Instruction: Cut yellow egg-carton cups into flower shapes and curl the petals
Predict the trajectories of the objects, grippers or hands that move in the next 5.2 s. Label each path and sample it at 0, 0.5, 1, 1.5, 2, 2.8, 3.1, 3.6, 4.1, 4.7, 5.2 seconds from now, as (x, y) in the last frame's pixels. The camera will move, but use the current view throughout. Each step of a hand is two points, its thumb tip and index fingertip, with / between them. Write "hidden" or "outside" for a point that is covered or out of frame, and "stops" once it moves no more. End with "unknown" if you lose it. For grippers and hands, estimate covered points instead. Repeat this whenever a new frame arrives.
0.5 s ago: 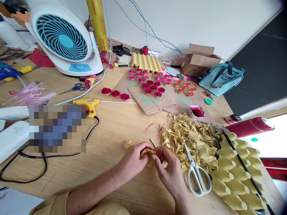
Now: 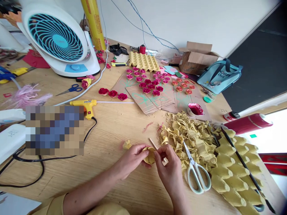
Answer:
yellow egg-carton flower cup: (150, 155) (146, 154) (147, 154) (150, 156) (150, 159) (150, 159) (151, 160) (155, 158) (161, 154) (150, 154) (146, 156)
yellow egg-carton flower cup: (150, 157) (149, 157) hidden hidden hidden hidden hidden (149, 159) (150, 157) (143, 157) (143, 162)
left hand: (154, 151)/(155, 153) (149, 153)/(151, 152) (148, 156)/(154, 151) (148, 148)/(154, 149) (151, 150)/(154, 157) (148, 145)/(155, 153) (148, 147)/(155, 153) (151, 149)/(154, 152) (150, 149)/(153, 152) (145, 146)/(148, 148) (142, 149)/(148, 148)
right hand: (156, 153)/(157, 158) (160, 150)/(158, 152) (154, 154)/(153, 155) (158, 152)/(155, 154) (156, 152)/(157, 159) (162, 149)/(160, 155) (154, 154)/(155, 157) (158, 151)/(159, 156) (166, 149)/(166, 152) (158, 149)/(157, 153) (153, 152)/(150, 154)

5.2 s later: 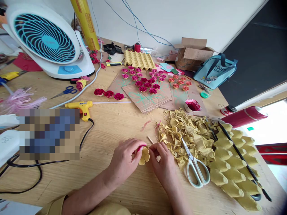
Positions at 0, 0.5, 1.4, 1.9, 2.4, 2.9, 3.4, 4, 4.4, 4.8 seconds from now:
yellow egg-carton flower cup: (144, 155) (145, 153) (149, 154) (150, 151) (150, 152) (149, 152) (152, 151) (149, 153) stops
yellow egg-carton flower cup: (142, 161) hidden hidden (143, 155) stops
left hand: (140, 148)/(146, 146) (141, 147)/(147, 147) (151, 161)/(154, 145) (78, 126)/(83, 116) (79, 124)/(86, 116) (77, 123)/(88, 117) (134, 144)/(142, 136) (94, 121)/(89, 116) (89, 118)/(86, 113) (92, 120)/(90, 115)
right hand: (151, 150)/(149, 152) (148, 155)/(151, 162) (152, 152)/(153, 160) (154, 150)/(155, 157) (154, 149)/(154, 157) (155, 150)/(154, 157) (157, 149)/(157, 156) (155, 151)/(155, 159) stops

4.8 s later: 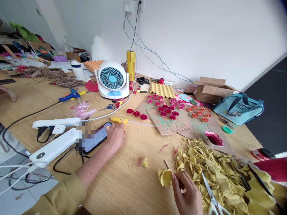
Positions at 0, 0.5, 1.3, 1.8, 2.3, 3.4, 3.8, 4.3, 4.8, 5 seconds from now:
yellow egg-carton flower cup: (167, 177) (167, 176) (165, 173) (168, 173) (167, 176) (167, 177) (166, 176) (176, 174) (172, 175) (183, 174)
yellow hot glue gun: (120, 121) (130, 127) (133, 130) stops
left hand: (123, 132)/(123, 128) (129, 138)/(128, 134) (160, 184)/(172, 166) (164, 179)/(174, 165) (165, 183)/(175, 168) (163, 181)/(170, 162) (163, 183)/(170, 162) (161, 182)/(170, 163) (160, 180)/(171, 161) (160, 181)/(170, 161)
right hand: (172, 176)/(171, 185) (173, 175)/(172, 184) (171, 171)/(171, 183) (178, 175)/(177, 174) (173, 176)/(171, 176) (174, 176)/(171, 177) (173, 176)/(171, 177) (182, 174)/(181, 176) (181, 174)/(179, 176) (188, 173)/(188, 176)

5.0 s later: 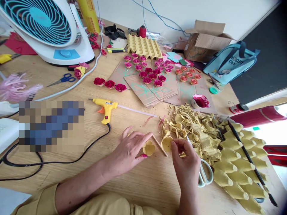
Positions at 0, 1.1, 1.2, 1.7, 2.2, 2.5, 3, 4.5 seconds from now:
yellow egg-carton flower cup: (167, 144) (150, 149) (150, 149) (150, 148) (149, 148) (149, 148) (150, 148) (143, 145)
left hand: (144, 154)/(153, 135) (144, 152)/(152, 135) (144, 152)/(152, 135) (144, 152)/(152, 136) (146, 153)/(151, 141) (145, 151)/(151, 141) (147, 153)/(151, 142) (141, 146)/(146, 146)
right hand: (173, 143)/(172, 145) (157, 147)/(155, 151) (157, 147)/(155, 152) (157, 147)/(155, 151) (157, 147)/(155, 152) (157, 148)/(155, 153) (156, 147)/(155, 147) (147, 155)/(148, 149)

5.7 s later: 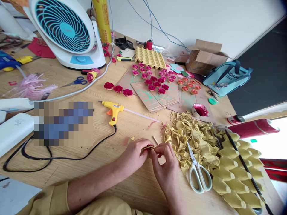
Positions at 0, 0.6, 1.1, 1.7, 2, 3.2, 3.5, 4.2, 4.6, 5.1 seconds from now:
yellow egg-carton flower cup: (148, 149) (149, 153) (150, 151) (150, 150) (150, 149) (146, 154) (145, 154) (151, 153) (153, 156) (149, 155)
left hand: (147, 151)/(156, 151) (148, 152)/(151, 153) (152, 147)/(156, 152) (152, 143)/(158, 148) (151, 142)/(158, 147) (148, 154)/(150, 152) (146, 155)/(149, 153) (147, 156)/(156, 151) (143, 146)/(147, 137) (146, 147)/(146, 148)
right hand: (155, 151)/(155, 157) (162, 148)/(161, 149) (163, 149)/(161, 149) (152, 160)/(148, 158) (152, 158)/(149, 157) (159, 154)/(158, 151) (158, 153)/(157, 151) (155, 154)/(153, 148) (159, 150)/(155, 150) (154, 149)/(150, 149)

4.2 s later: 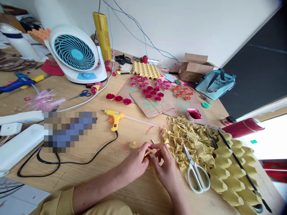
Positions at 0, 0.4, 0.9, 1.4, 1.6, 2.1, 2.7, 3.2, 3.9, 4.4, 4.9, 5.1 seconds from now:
yellow egg-carton flower cup: (149, 153) (151, 156) (148, 156) (149, 151) (151, 147) (151, 147) (151, 147) (148, 147) (151, 130) stops
yellow egg-carton flower cup: (149, 158) (151, 158) (149, 155) (148, 152) (151, 148) (150, 149) (150, 148) (151, 140) (151, 132) stops
small yellow egg-carton flower cup: (133, 145) (133, 145) (133, 145) (133, 145) (133, 145) (138, 144) (143, 140) (133, 134) (134, 137) (138, 142) (143, 142) (144, 142)
left hand: (147, 158)/(154, 152) (142, 147)/(145, 139) (145, 149)/(146, 150) (141, 138)/(143, 139) (140, 144)/(143, 139) (136, 151)/(141, 144) (144, 149)/(146, 136) (139, 139)/(138, 127) (139, 143)/(144, 132) (142, 152)/(144, 144) (141, 154)/(149, 144) (142, 154)/(149, 144)
right hand: (153, 155)/(151, 149) (157, 151)/(154, 151) (152, 151)/(149, 151) (155, 147)/(152, 147) (156, 145)/(154, 144) (161, 146)/(158, 142) (156, 152)/(155, 145) (153, 145)/(151, 144) (156, 128)/(155, 128) (147, 148)/(146, 143) (148, 149)/(147, 146) (150, 149)/(149, 146)

